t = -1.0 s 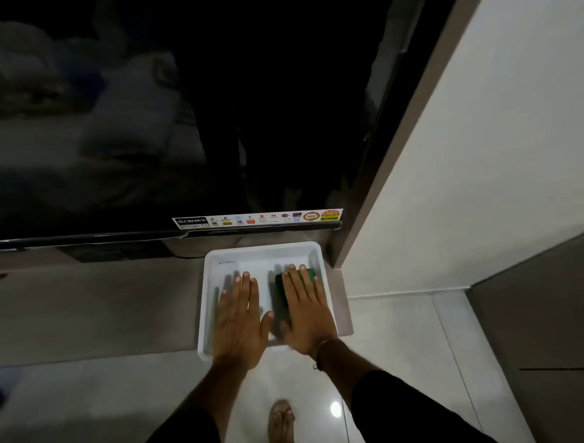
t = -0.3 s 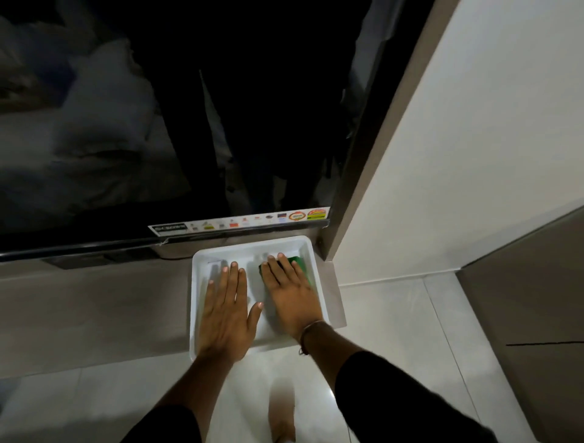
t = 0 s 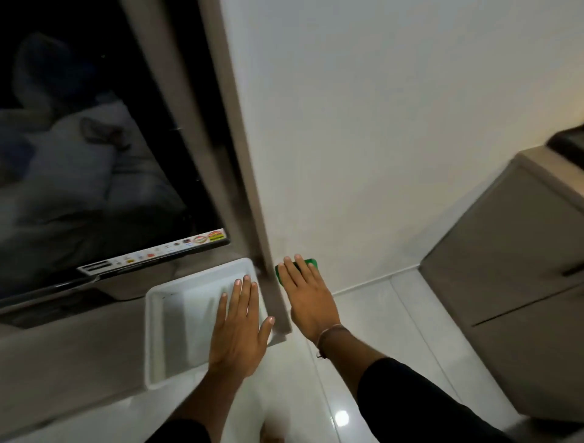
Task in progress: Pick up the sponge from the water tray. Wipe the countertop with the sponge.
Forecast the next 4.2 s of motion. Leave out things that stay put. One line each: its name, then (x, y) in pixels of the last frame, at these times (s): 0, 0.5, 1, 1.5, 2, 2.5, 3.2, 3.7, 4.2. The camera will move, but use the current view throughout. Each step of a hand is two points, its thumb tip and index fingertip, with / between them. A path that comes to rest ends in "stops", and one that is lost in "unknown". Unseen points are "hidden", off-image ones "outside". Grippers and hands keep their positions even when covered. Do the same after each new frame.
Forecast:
green sponge: (297, 271) (560, 298) outside outside outside outside outside outside outside
left hand: (270, 315)/(252, 290) (527, 311)/(499, 270) outside outside outside outside outside outside outside
right hand: (295, 295)/(284, 261) (577, 328)/(572, 281) outside outside outside outside outside outside outside

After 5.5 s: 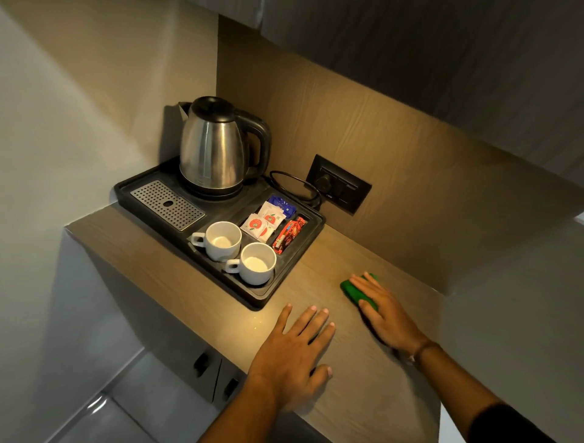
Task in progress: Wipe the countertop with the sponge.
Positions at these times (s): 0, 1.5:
green sponge: (360, 291) (400, 376)
right hand: (358, 293)/(349, 272) (374, 374)/(388, 343)

